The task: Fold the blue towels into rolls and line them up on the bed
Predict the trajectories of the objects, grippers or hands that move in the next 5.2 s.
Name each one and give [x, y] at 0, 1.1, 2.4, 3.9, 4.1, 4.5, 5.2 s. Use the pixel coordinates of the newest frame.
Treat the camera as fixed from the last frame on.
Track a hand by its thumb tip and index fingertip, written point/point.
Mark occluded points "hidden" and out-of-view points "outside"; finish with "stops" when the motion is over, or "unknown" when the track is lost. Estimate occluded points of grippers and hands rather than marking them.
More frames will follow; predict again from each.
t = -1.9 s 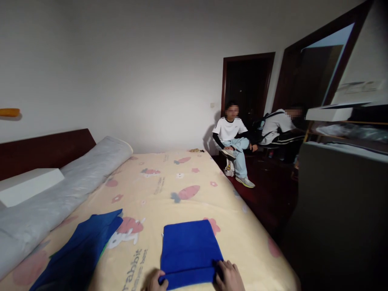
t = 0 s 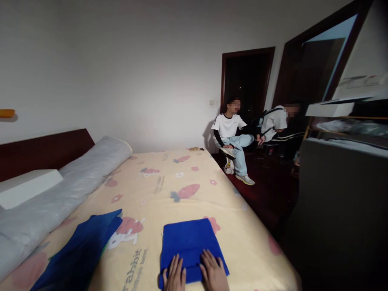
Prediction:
left hand: [180, 271]/[182, 259] [186, 263]/[191, 252] [176, 254]/[179, 243] [185, 275]/[191, 266] unknown
right hand: [201, 266]/[198, 256] [200, 258]/[196, 247] [202, 249]/[198, 240] [202, 264]/[198, 256] [199, 287]/[192, 272] [221, 284]/[211, 266] [225, 287]/[213, 272]

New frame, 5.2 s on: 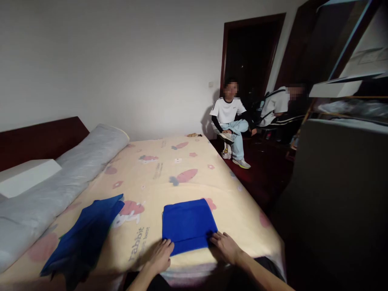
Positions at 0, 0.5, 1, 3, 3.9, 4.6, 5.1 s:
left hand: [166, 261]/[174, 248] [161, 256]/[173, 242] [161, 254]/[173, 240] [160, 257]/[166, 248] [181, 254]/[190, 243] [181, 255]/[187, 239] [176, 256]/[188, 244]
right hand: [219, 254]/[209, 243] [216, 243]/[211, 242] [217, 240]/[213, 240] unknown

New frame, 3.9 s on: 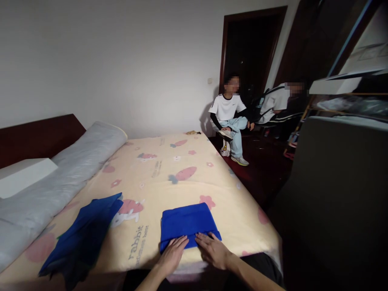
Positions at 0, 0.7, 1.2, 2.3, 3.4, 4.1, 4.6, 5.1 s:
left hand: [181, 252]/[190, 241] [180, 253]/[187, 237] [176, 254]/[188, 241] [167, 257]/[177, 238] [183, 234]/[186, 221] unknown
right hand: [204, 256]/[194, 239] [204, 250]/[198, 235] [209, 248]/[197, 234] [212, 253]/[204, 238] [193, 236]/[186, 222] unknown

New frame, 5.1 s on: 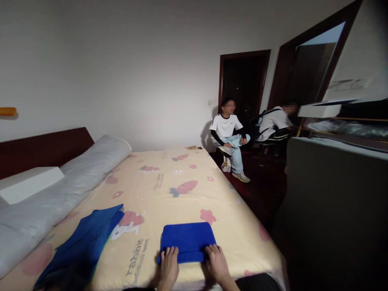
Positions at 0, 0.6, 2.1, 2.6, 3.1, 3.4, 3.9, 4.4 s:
left hand: [169, 261]/[177, 249] [183, 263]/[188, 247] [182, 247]/[186, 238] [176, 244]/[174, 233] [175, 232]/[175, 223] [176, 245]/[179, 236] [164, 262]/[172, 250] [162, 265]/[171, 255]
right hand: [212, 260]/[204, 251] [193, 265]/[185, 249] [189, 249]/[185, 239] [202, 239]/[202, 229] [201, 237]/[198, 228] [207, 244]/[203, 240] [212, 253]/[207, 248] [216, 258]/[210, 252]

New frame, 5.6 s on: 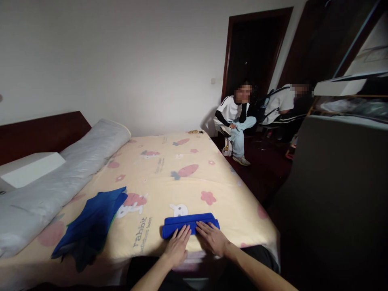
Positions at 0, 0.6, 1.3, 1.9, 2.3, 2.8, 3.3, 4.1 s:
bright blue towel: [190, 225] [190, 223] [191, 230] [192, 230] [191, 229] [190, 225] [200, 215] [237, 197]
left hand: [186, 251]/[192, 230] [169, 237]/[175, 225] [167, 235]/[172, 229] [189, 236]/[192, 221] [179, 238]/[180, 221] [168, 236]/[170, 222] [199, 234]/[199, 225] [207, 248]/[206, 234]
right hand: [208, 247]/[195, 228] [212, 230]/[207, 223] [216, 232]/[207, 222] [195, 240]/[190, 220] [205, 237]/[200, 220] [212, 225]/[207, 218] [198, 208]/[197, 198] [241, 181]/[240, 175]

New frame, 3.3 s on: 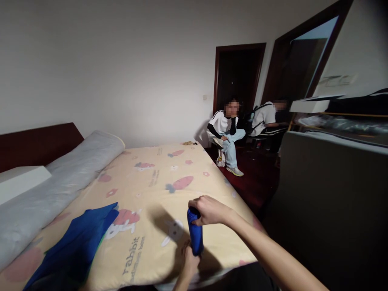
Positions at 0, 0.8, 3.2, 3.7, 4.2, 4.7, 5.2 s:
bright blue towel: [195, 231] [231, 210] [243, 217] [241, 216] [241, 216] [242, 213] [242, 213]
darker blue towel: [76, 245] [76, 245] [76, 245] [75, 243] [82, 233] [191, 231] [200, 241]
left hand: [195, 254]/[195, 243] [204, 269]/[203, 253] [94, 249]/[98, 244] [87, 252]/[88, 254] [83, 203]/[81, 209] [190, 218]/[185, 225] [197, 237]/[192, 244]
right hand: [194, 224]/[192, 213] [234, 193]/[232, 187] unknown

